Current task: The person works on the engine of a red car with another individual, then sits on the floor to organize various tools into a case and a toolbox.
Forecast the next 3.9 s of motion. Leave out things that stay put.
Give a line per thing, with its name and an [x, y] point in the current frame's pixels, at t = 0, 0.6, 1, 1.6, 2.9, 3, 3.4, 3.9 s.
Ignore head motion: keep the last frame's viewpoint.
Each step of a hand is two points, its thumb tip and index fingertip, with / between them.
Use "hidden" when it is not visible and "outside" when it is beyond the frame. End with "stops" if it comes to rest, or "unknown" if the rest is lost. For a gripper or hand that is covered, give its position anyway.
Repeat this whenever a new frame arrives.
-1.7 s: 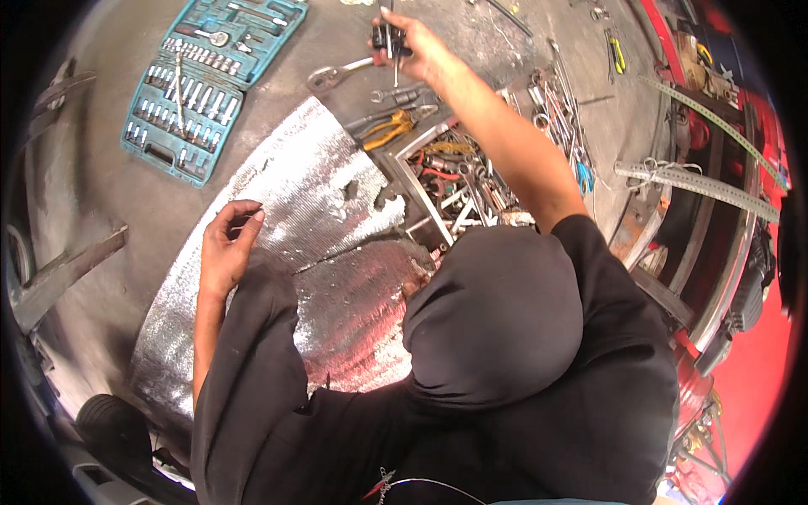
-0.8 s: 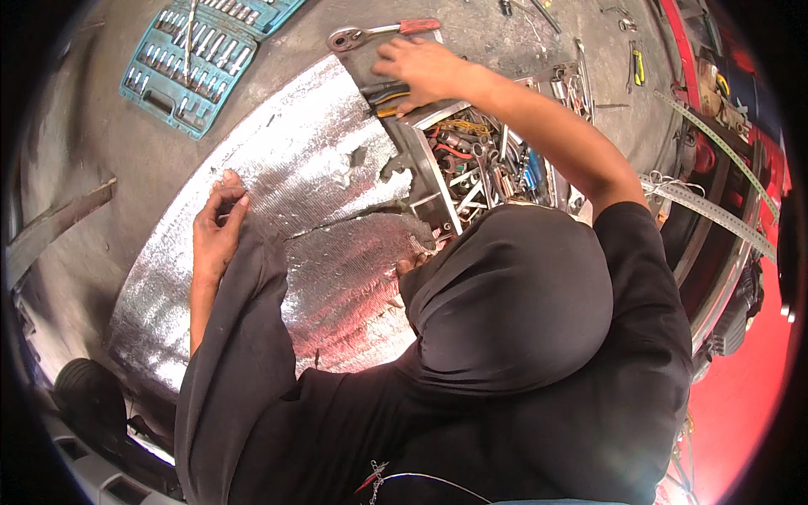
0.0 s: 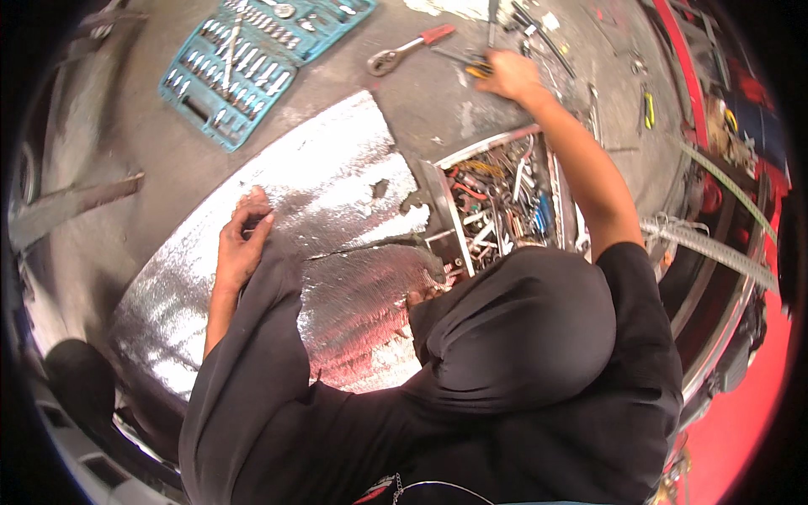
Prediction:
yellow-handled pliers bunched with other hand tools: [477, 67] [512, 68] [512, 68] [512, 68] [512, 68] [512, 68] hidden hidden
large ratchet with red handle: [409, 48] [411, 56] [426, 70] stops
chrome extension bar: [231, 50] [231, 50] [231, 50] [233, 66] [217, 37] [219, 44] [362, 1] [361, 11]
small chrome bit socket: hidden hidden hidden [220, 86] [200, 48] [203, 53] [155, 82] [190, 58]
left hand: [267, 219]/[266, 214] [266, 210]/[264, 205] [238, 183]/[235, 181] [235, 85]/[222, 83] [213, 44]/[212, 36] [213, 54]/[213, 45] [163, 78]/[160, 77] [191, 55]/[186, 52]
right hand: [480, 84]/[491, 66] [436, 52]/[427, 43] [312, 49]/[299, 46] [246, 54]/[234, 48] [216, 38]/[220, 37] [224, 46]/[232, 45] [348, 9]/[357, 9] [351, 15]/[356, 11]

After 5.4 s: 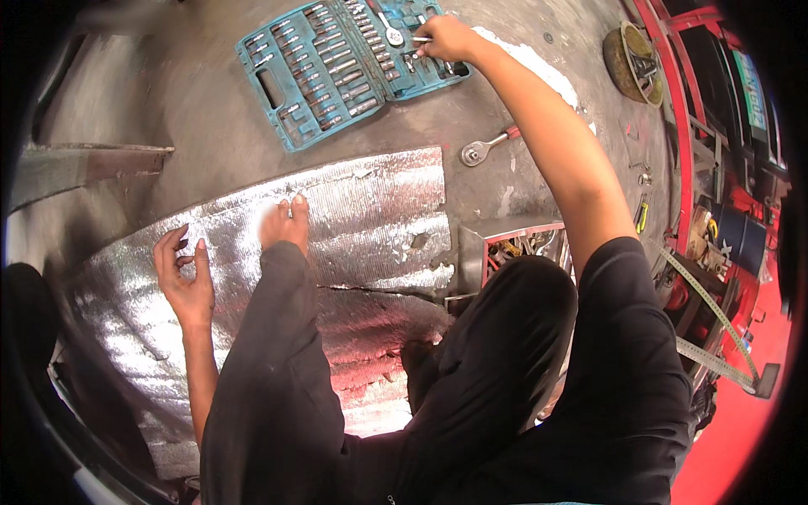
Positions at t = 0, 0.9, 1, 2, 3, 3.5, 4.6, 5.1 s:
chrome extension bar: [424, 39] [435, 57] [438, 57] [471, 47] [443, 30] [438, 46] stops
left hand: [199, 241]/[187, 226] [215, 264]/[205, 251] [214, 266]/[204, 252] [207, 273]/[198, 261] [207, 278]/[206, 285] [211, 276]/[209, 284] [219, 276]/[217, 281] [231, 266]/[228, 270]
right hand: [421, 54]/[420, 44] [425, 68]/[437, 68] [425, 67]/[437, 66] [454, 51]/[456, 43] [433, 37]/[431, 31] [428, 53]/[429, 44] [419, 70]/[437, 49] [426, 57]/[439, 47]

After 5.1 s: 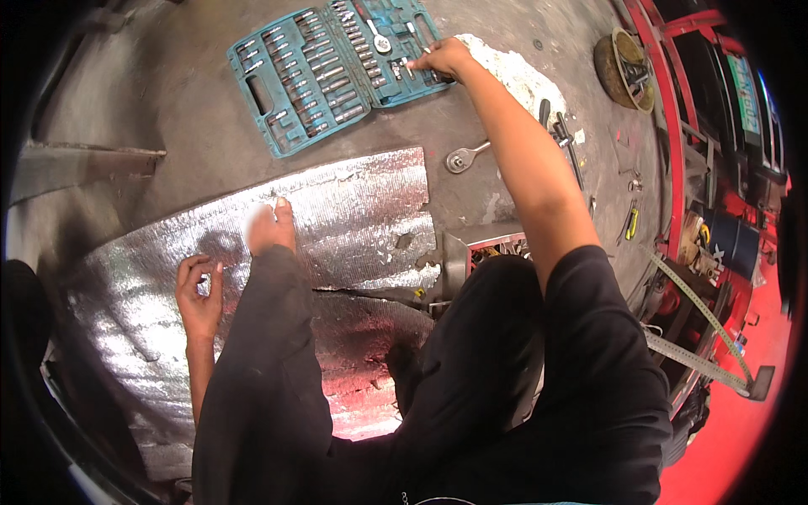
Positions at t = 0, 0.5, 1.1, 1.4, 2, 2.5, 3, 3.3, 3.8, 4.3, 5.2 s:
teal socket set case: [341, 72] [341, 72] [341, 72] [341, 72] [341, 72] [341, 72] [345, 66] [340, 67] [339, 66] [339, 74] [365, 72]
chrome extension bar: [427, 52] [419, 28] [416, 55] [426, 66] [419, 69] stops
left hand: [217, 267]/[214, 270] [208, 279]/[205, 282] [211, 277]/[208, 280] [219, 273]/[215, 276] [217, 262]/[214, 264] [239, 205]/[232, 195] [266, 124]/[250, 123] [259, 123]/[241, 121] [255, 120]/[253, 131] [262, 123]/[248, 129] [271, 125]/[246, 119]
right hand: [415, 64]/[430, 55] [418, 17]/[425, 17] [423, 72]/[430, 63] [418, 55]/[443, 57] [407, 56]/[433, 55] [448, 45]/[461, 45] [446, 82]/[459, 74] [364, 41]/[379, 11] [326, 47]/[358, 18] [401, 28]/[420, 14] [305, 160]/[306, 112]

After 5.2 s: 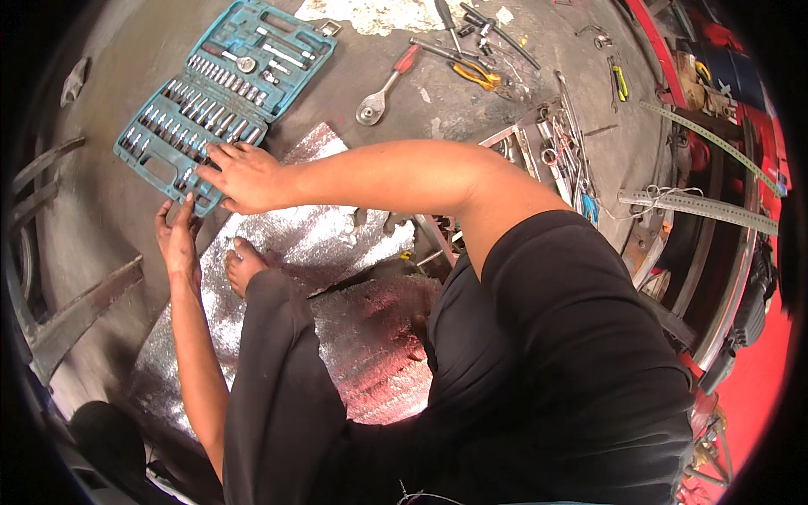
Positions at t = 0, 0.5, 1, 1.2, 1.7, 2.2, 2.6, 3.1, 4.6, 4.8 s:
teal socket set case: [225, 101] [248, 34] [267, 6] outside outside stops
L-shaped hex key: hidden hidden [192, 96] [192, 96] [185, 99] [222, 99] hidden hidden hidden hidden
left hand: [187, 195]/[174, 200] [211, 93]/[218, 105] [262, 125]/[241, 117] [233, 169]/[224, 164] [250, 241]/[246, 233] [254, 245]/[255, 243] [274, 350]/[269, 350] [422, 476]/[433, 459] [548, 470]/[519, 458] [560, 459]/[549, 446]
right hand: [228, 203]/[203, 168] [258, 100]/[243, 81] [294, 49]/[274, 30] [294, 32]/[278, 11] [201, 110]/[204, 93] [237, 117]/[245, 110] [458, 114]/[455, 121] [545, 416]/[539, 404] [623, 421]/[613, 423] [632, 417]/[627, 409]

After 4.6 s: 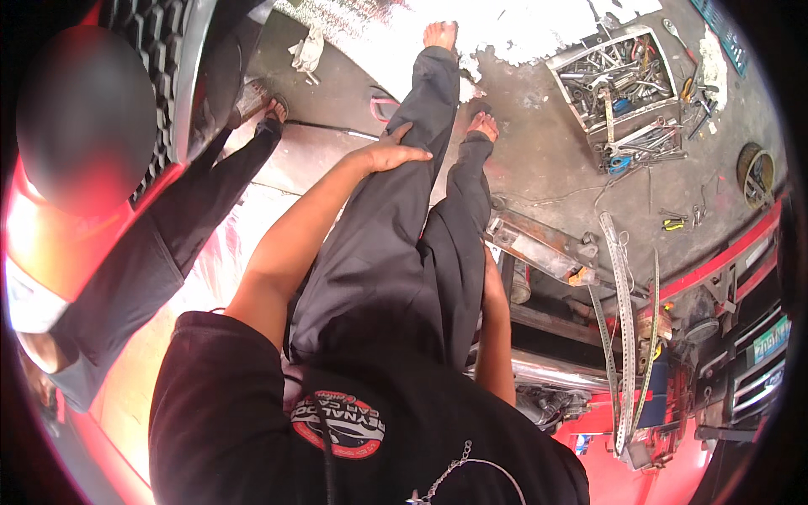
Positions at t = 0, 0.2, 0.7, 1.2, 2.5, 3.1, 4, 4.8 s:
silver foil mat: [436, 15] [436, 15] [436, 15] [436, 15] [436, 15] [436, 15] [443, 16] outside
loose steel sockets: [311, 78] [311, 78] [311, 78] [311, 78] [511, 140] [565, 110] hidden hidden
left hand: [425, 153]/[409, 127] [425, 174]/[416, 168] [384, 142]/[377, 138] [321, 82]/[316, 91] [475, 118]/[472, 98] [379, 114]/[370, 122] [376, 114]/[371, 113] [333, 100]/[351, 107]
right hand: [483, 241]/[463, 238] [479, 257]/[469, 257] [469, 227]/[478, 213] [461, 152]/[464, 151] [516, 110]/[511, 117] [560, 97]/[566, 94] [445, 82]/[457, 88] [399, 104]/[404, 113]

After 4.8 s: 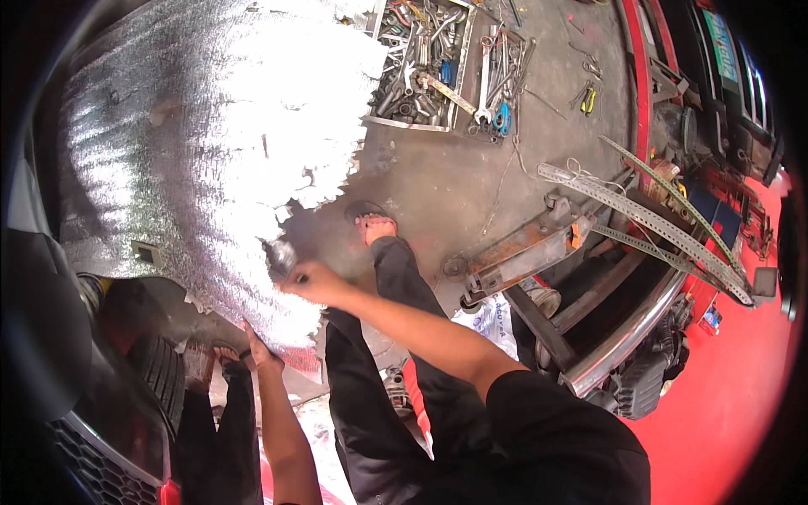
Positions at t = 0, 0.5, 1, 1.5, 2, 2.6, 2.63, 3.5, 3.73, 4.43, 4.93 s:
silver foil mat: [215, 151] [232, 163] [233, 199] [292, 183] [346, 203] [199, 194] [189, 196] [202, 177] [200, 189] [189, 218] [193, 222]
smartphone: [146, 254] [146, 254] [146, 254] [146, 254] [271, 250] [255, 310] [253, 318] [268, 424] [262, 425] [237, 366] [231, 306]
left hand: [241, 322]/[263, 312] [259, 319]/[282, 318] [290, 302]/[318, 322] [488, 309]/[515, 322] [277, 226]/[270, 253] [267, 288]/[274, 304] [258, 304]/[266, 313] [287, 419]/[292, 421] [269, 423]/[272, 425] [230, 361]/[240, 357] [222, 305]/[235, 292]
right hand: [279, 290]/[294, 290] [323, 129]/[313, 138] [342, 70]/[366, 69] [666, 81]/[653, 67] [626, 99]/[602, 55] [191, 159]/[218, 145] [153, 166]/[178, 152] [328, 206]/[344, 203] [278, 195]/[313, 180] [241, 212]/[279, 187] [254, 191]/[289, 178]

